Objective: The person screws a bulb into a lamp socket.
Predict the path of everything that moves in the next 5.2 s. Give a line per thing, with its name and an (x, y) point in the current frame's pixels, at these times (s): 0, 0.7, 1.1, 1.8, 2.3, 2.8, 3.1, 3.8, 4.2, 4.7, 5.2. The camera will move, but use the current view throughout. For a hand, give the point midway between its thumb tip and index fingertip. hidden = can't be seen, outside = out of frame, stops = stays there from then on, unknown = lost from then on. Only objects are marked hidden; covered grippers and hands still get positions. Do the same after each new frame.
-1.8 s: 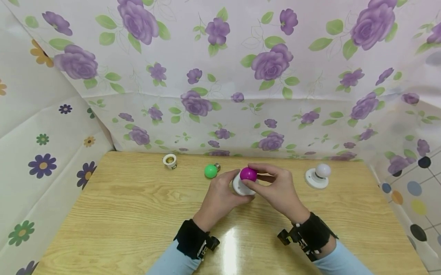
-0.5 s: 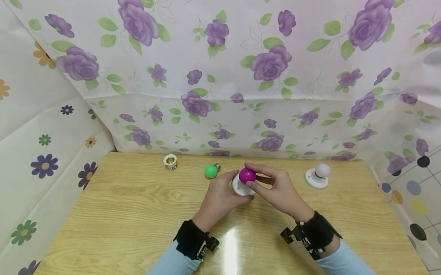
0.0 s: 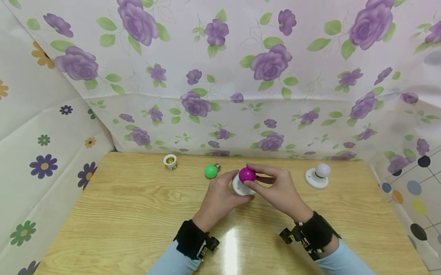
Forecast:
magenta light bulb: (247, 175) (247, 174) (247, 174) (248, 177) (248, 177) (247, 176) (247, 176) (248, 176) (248, 176) (247, 173) (241, 169)
left hand: (246, 184) (247, 183) (246, 183) (246, 185) (247, 184) (246, 184) (246, 184) (247, 184) (247, 183) (245, 182) (240, 177)
right hand: (245, 175) (245, 174) (244, 172) (244, 175) (244, 175) (244, 175) (243, 175) (245, 175) (246, 175) (250, 173) (258, 169)

